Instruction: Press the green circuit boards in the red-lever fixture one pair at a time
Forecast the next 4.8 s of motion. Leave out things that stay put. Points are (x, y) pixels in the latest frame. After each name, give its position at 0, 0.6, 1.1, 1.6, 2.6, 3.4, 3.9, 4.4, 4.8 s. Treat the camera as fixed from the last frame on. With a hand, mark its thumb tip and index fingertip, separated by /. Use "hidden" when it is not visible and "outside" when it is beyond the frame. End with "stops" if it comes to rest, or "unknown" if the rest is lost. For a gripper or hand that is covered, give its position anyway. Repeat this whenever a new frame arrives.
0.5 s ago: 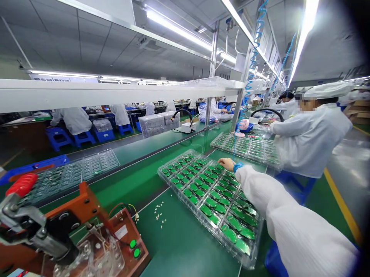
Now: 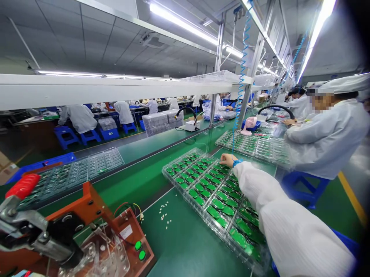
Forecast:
red-handled fixture lever: (23, 187) (23, 187) (23, 187) (23, 187) (23, 187) (23, 187) hidden outside outside
right hand: (218, 157)/(219, 154) (199, 243)/(204, 261) outside outside/(116, 276) outside (70, 186)/(67, 174) unknown

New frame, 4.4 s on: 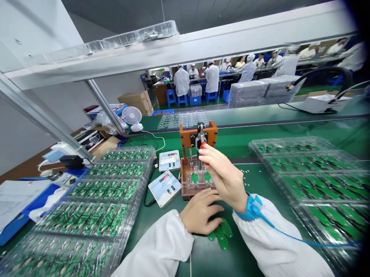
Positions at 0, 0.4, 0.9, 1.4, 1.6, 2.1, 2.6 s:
left hand: (222, 220)/(225, 211) (217, 211)/(216, 213) (173, 189)/(173, 165) (173, 191)/(173, 165) (169, 193)/(169, 165) stops

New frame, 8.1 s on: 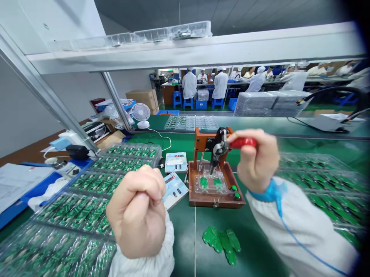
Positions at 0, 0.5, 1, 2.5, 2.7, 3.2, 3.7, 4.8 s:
red-handled fixture lever: (243, 143) (218, 110) stops
green circuit board: (217, 183) (217, 183) (220, 186) outside hidden hidden hidden hidden
left hand: (154, 188)/(159, 205) (167, 165)/(174, 171) (202, 183)/(203, 175) unknown
right hand: (242, 146)/(230, 134) (231, 115)/(228, 114) (219, 181)/(215, 177) outside unknown

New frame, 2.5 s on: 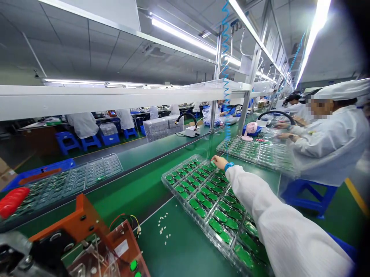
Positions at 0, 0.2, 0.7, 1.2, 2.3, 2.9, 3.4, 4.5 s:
red-handled fixture lever: (13, 202) (13, 202) (13, 202) (13, 202) (13, 202) (13, 202) (13, 202) outside

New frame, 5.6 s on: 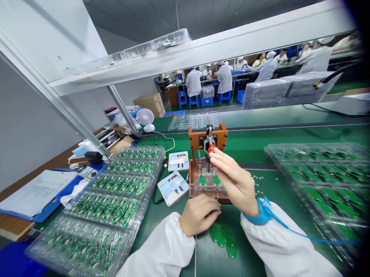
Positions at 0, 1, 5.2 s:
left hand: (219, 212)/(222, 213) (179, 191)/(180, 165) (242, 263)/(213, 226)

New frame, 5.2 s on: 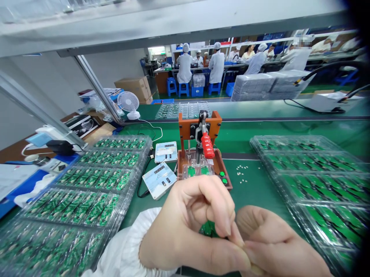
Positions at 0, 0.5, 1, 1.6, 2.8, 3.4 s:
red-handled fixture lever: (208, 146) (208, 146) (208, 146) (206, 147) (202, 94) (199, 96)
left hand: (243, 276)/(209, 237) (245, 275)/(200, 237) (223, 211)/(173, 201) (134, 169)/(105, 195) (151, 149)/(133, 168) (190, 170)/(192, 165)

